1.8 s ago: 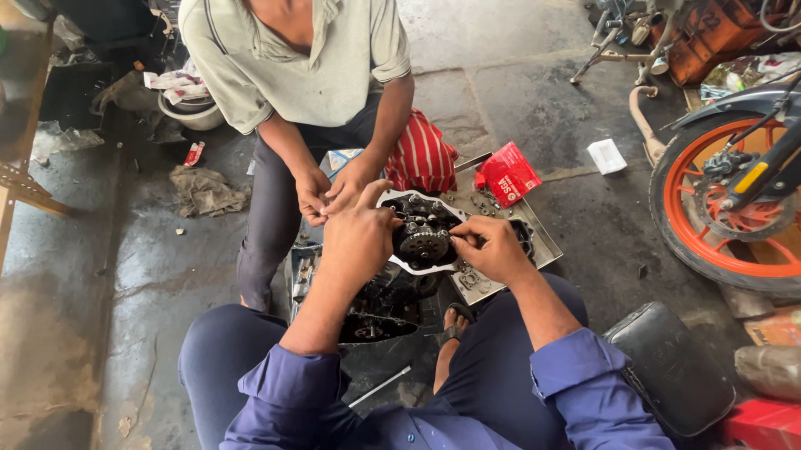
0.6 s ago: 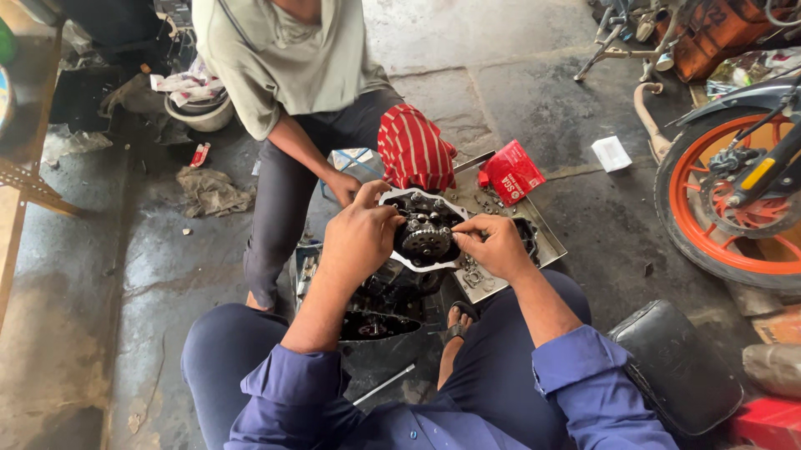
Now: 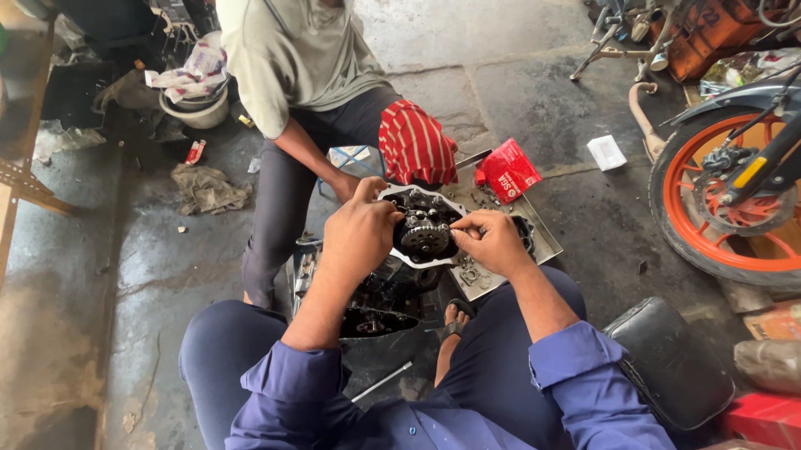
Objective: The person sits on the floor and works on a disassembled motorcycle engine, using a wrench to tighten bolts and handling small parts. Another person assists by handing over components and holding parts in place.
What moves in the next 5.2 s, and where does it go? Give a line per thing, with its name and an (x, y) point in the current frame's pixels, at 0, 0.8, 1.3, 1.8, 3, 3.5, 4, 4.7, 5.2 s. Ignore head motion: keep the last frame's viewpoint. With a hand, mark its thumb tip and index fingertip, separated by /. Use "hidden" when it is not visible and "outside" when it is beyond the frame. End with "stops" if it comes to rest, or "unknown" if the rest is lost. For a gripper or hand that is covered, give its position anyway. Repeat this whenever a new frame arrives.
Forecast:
left hand: (397, 215)/(390, 217) (400, 214)/(393, 214) (397, 216)/(391, 214) (397, 217)/(391, 216) (317, 196)/(331, 186) (353, 200)/(351, 192) (353, 202)/(352, 192) stops
right hand: (453, 235)/(455, 228) (454, 236)/(455, 226) (452, 235)/(453, 228) (452, 236)/(454, 229) (531, 188)/(482, 182) (543, 189)/(486, 182) (561, 190)/(487, 180) (521, 193)/(511, 198) (525, 195)/(509, 194)

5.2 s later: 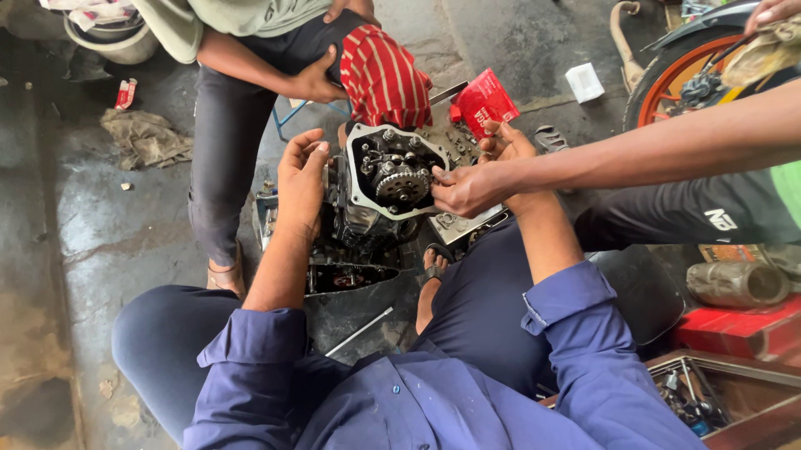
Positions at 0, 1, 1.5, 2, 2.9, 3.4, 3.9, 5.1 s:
right hand: (507, 126)/(490, 127) (501, 123)/(475, 121) (505, 123)/(482, 132) (509, 119)/(475, 126) (508, 121)/(478, 132) (522, 118)/(482, 121) (424, 174)/(417, 161) (449, 165)/(442, 173)

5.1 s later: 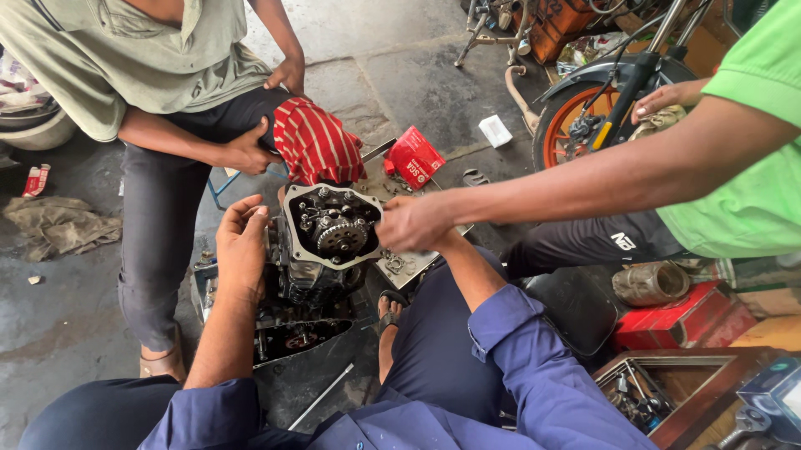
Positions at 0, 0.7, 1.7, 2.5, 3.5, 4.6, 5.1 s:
left hand: (264, 210)/(261, 200) (264, 210)/(261, 199) (270, 214)/(258, 227) stops
right hand: (385, 213)/(380, 221) (388, 227)/(380, 214) (433, 162)/(410, 178) (384, 222)/(381, 218) (392, 210)/(394, 210) (305, 239)/(300, 217) (301, 227)/(302, 214)

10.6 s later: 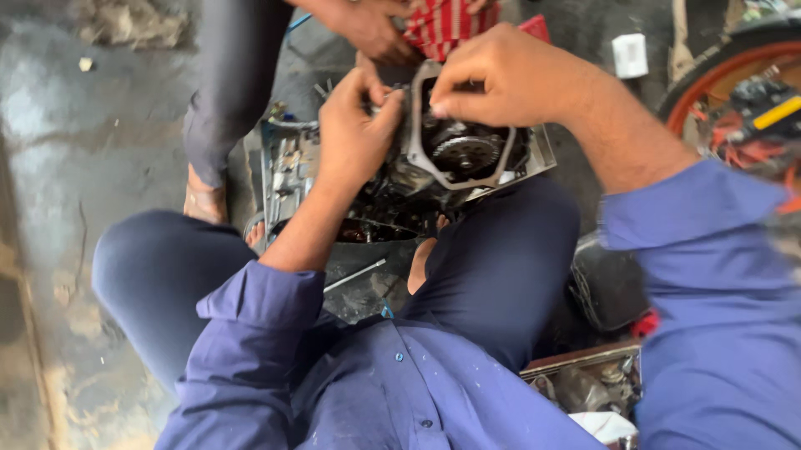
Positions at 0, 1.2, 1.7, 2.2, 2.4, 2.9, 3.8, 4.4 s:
left hand: (397, 92)/(374, 102) outside outside unknown
right hand: (449, 104)/(449, 93) (525, 137)/(528, 131) (542, 124)/(544, 117) (527, 106)/(531, 100) (510, 97)/(514, 86) (584, 112)/(584, 108) (535, 136)/(532, 133) (520, 169)/(523, 172)

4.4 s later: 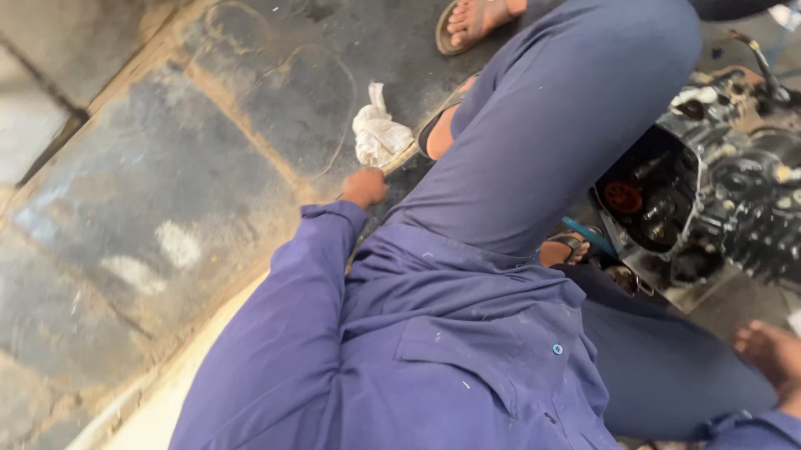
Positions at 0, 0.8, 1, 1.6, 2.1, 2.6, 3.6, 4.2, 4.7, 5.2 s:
white cloth rag: (378, 134) (367, 116) (367, 113) (800, 439) (663, 420) (665, 417) (723, 288) (685, 213) (650, 226) (630, 204)
left hand: (384, 185)/(380, 180) (408, 133)/(410, 127) (416, 79)/(413, 79) outside (756, 308)/outside (610, 411)/(656, 423) (779, 346)/outside (768, 221)/(783, 196) unknown
right hand: (753, 311)/(739, 312) outside outside outside (629, 418)/(601, 359) (614, 343)/(559, 267) outside (766, 352)/(766, 282) (714, 289)/(739, 245) (724, 277)/(728, 246)

